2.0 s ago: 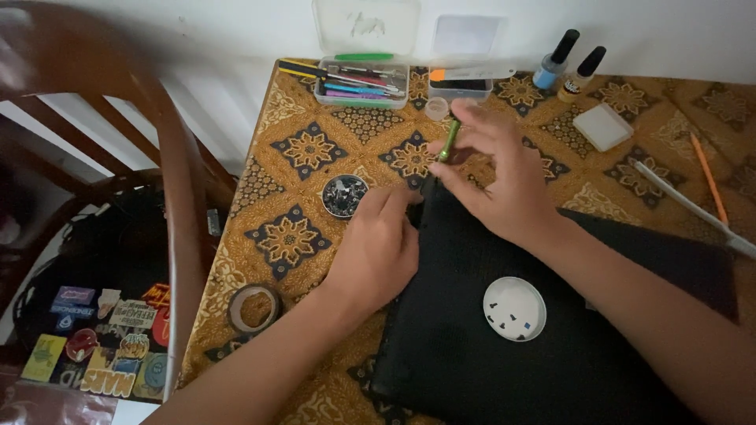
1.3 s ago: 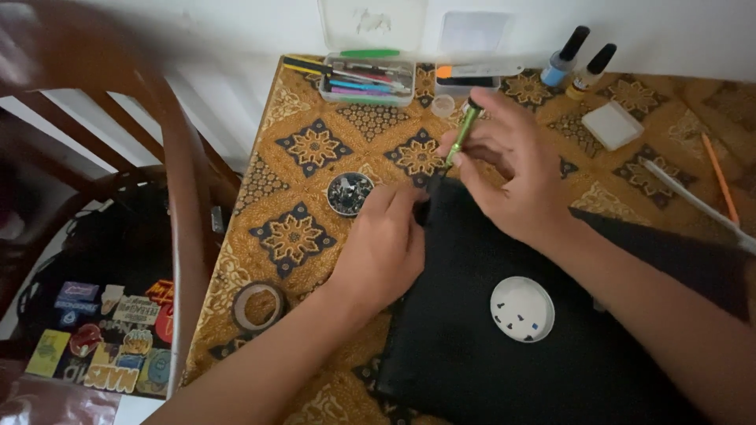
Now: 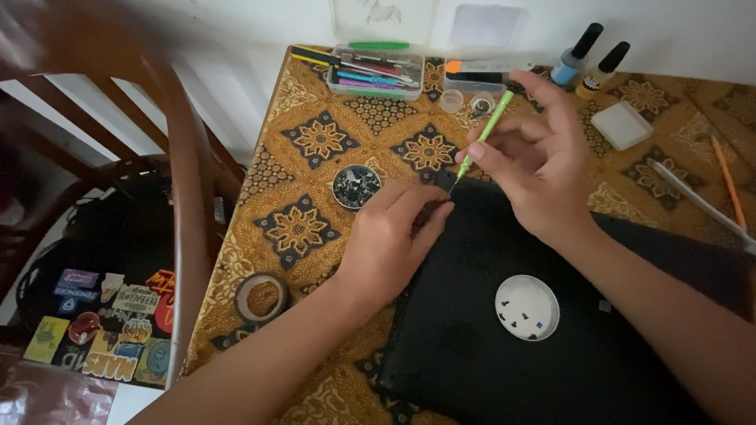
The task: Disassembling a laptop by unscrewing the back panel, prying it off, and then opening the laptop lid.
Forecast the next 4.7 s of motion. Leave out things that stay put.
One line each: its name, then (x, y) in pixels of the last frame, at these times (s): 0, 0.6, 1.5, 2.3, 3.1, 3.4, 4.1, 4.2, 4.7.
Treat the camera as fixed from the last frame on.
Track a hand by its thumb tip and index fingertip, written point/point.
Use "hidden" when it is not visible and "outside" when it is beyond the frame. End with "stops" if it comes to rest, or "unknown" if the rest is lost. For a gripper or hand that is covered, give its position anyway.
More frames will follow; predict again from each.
green precision screwdriver: (486, 132) (509, 114) (458, 179) (445, 217) (435, 245) (426, 300) (425, 339) (425, 345) (425, 372)
left hand: (447, 210)/(444, 197) (511, 286)/(526, 269) (394, 203)/(420, 189) (400, 198)/(423, 194) (400, 195)/(421, 196) (398, 203)/(420, 198) (400, 197)/(421, 198) (404, 196)/(423, 199) (394, 205)/(420, 200)
right hand: (473, 148)/(507, 79) (498, 118)/(533, 64) (445, 203)/(464, 144) (441, 243)/(444, 178) (434, 269)/(438, 210) (411, 327)/(397, 302) (407, 384)/(378, 382) (409, 383)/(371, 382) (428, 399)/(384, 389)

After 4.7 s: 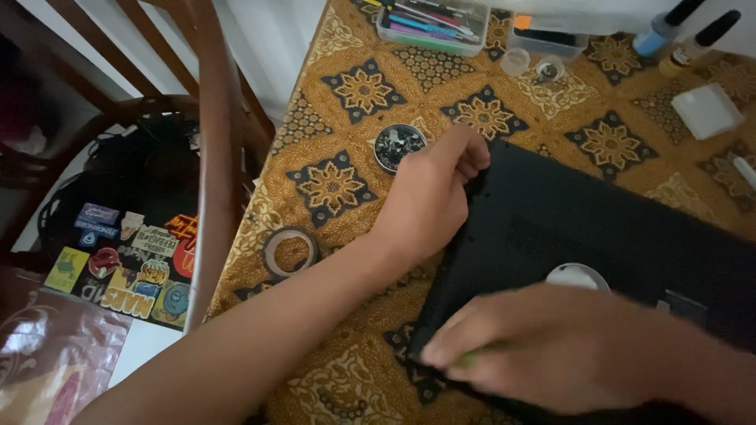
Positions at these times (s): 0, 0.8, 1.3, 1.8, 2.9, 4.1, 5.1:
green precision screwdriver: (475, 353) (513, 365) (586, 405) hidden (536, 388) outside outside
left hand: (446, 170)/(479, 167) (461, 164)/(482, 168) (455, 165)/(482, 167) (462, 159)/(486, 162) (473, 160)/(498, 159) (490, 169)/(510, 162) (420, 146)/(417, 150)
right hand: (476, 381)/(430, 365) (513, 388)/(500, 398) (556, 411)/outside outside/(528, 405) (535, 424)/outside outside outside

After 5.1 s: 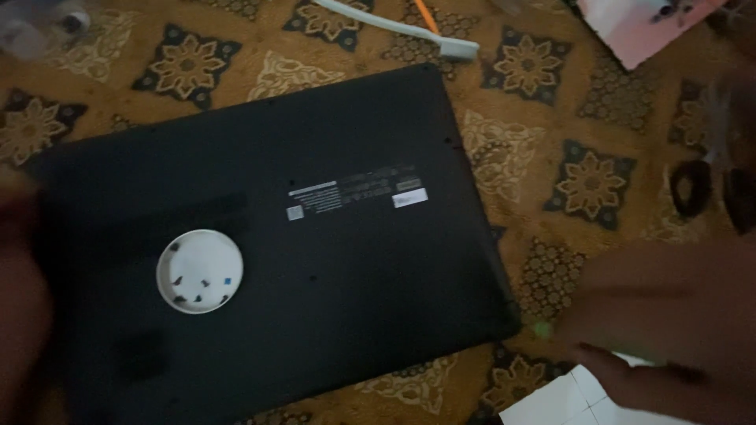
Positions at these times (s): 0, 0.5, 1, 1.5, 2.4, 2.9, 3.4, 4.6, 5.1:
green precision screwdriver: (597, 348) (548, 323) (472, 238) (395, 46) (382, 57) (375, 47) (369, 27) stops
round white lid holding screws: (200, 272) (200, 272) (200, 272) (207, 262) (184, 141) (175, 61) (167, 53) stops
black laptop: (272, 248) (272, 248) (272, 248) (272, 248) (272, 248) (272, 248) (272, 248) (346, 289) (342, 283)
left hand: (15, 199)/(46, 196) (5, 221)/(6, 195) outside/(4, 193) (210, 319)/(162, 223) (197, 177)/(150, 100) (193, 78)/(138, 20) (99, 144)/(86, 122) (28, 247)/(52, 290) outside/(53, 250)
right hand: (598, 369)/(540, 340) (605, 408)/(548, 356) (446, 234)/(423, 202) (399, 57)/(397, 48) (391, 57)/(383, 50) (413, 50)/(381, 56) (370, 79)/(375, 64) (339, 171)/(345, 98) (350, 130)/(383, 116)

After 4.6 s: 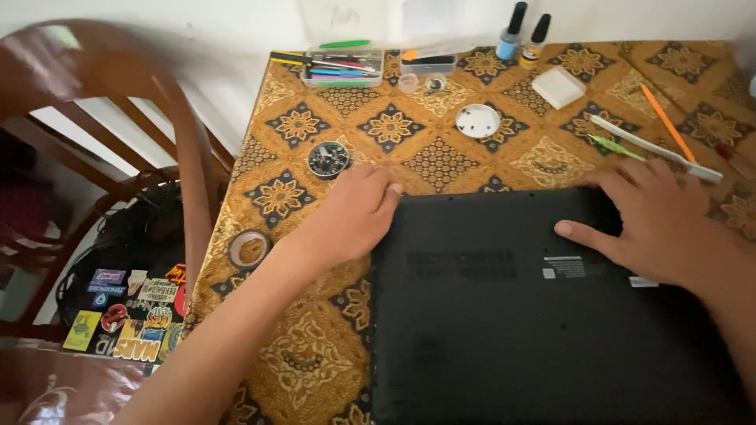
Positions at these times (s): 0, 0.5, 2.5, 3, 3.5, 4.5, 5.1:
black laptop: (543, 305) (530, 299) (384, 310) (365, 298) (527, 284) (527, 308) (538, 314)
left hand: (398, 185)/(384, 212) (363, 197)/(388, 193) (322, 310)/(366, 261) (343, 253)/(355, 226) (348, 198)/(380, 187) (448, 231)/(399, 200) (523, 196)/(487, 192)
right hand: (561, 227)/(579, 185) (571, 206)/(598, 208) unknown

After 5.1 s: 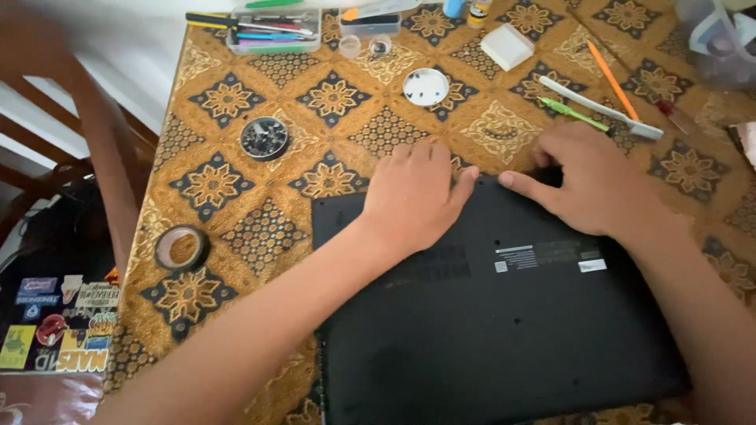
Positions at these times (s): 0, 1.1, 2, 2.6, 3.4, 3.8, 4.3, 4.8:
left hand: (475, 172)/(440, 168) (479, 163)/(451, 186) (424, 181)/(407, 187) (380, 180)/(362, 193) (377, 180)/(353, 175) (374, 178)/(354, 174) (359, 173)/(362, 184) (362, 172)/(365, 184)
right hand: (502, 175)/(551, 180) (507, 172)/(542, 183) (560, 157)/(588, 179) (559, 149)/(589, 178) (577, 140)/(603, 158) (569, 145)/(610, 167) (561, 156)/(615, 202) (572, 158)/(615, 196)

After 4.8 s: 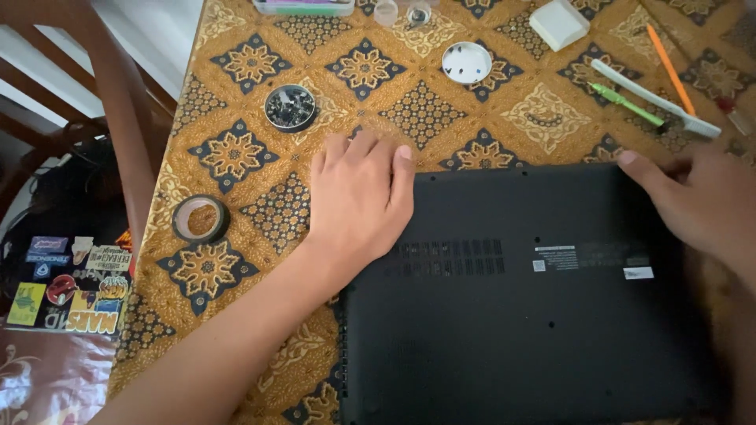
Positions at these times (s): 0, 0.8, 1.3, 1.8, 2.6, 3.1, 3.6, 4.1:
black laptop: (523, 293) (532, 286) (532, 284) (529, 274) (487, 238) (511, 259) (519, 278) (528, 285)
metal pry tool with orange tip: outside outside outside outside outside outside (729, 336) (714, 240)
left hand: (402, 149)/(399, 164) (424, 147)/(404, 172) (428, 145)/(406, 176) (426, 155)/(406, 176) (399, 151)/(406, 171) (410, 141)/(428, 172) (448, 207)/(419, 174) (461, 230)/(384, 173)
right hand: (619, 151)/(660, 195) (631, 151)/(664, 196) (629, 150)/(688, 196) (621, 149)/(660, 158) outside outside (678, 328)/(691, 316) (652, 242)/(727, 277)

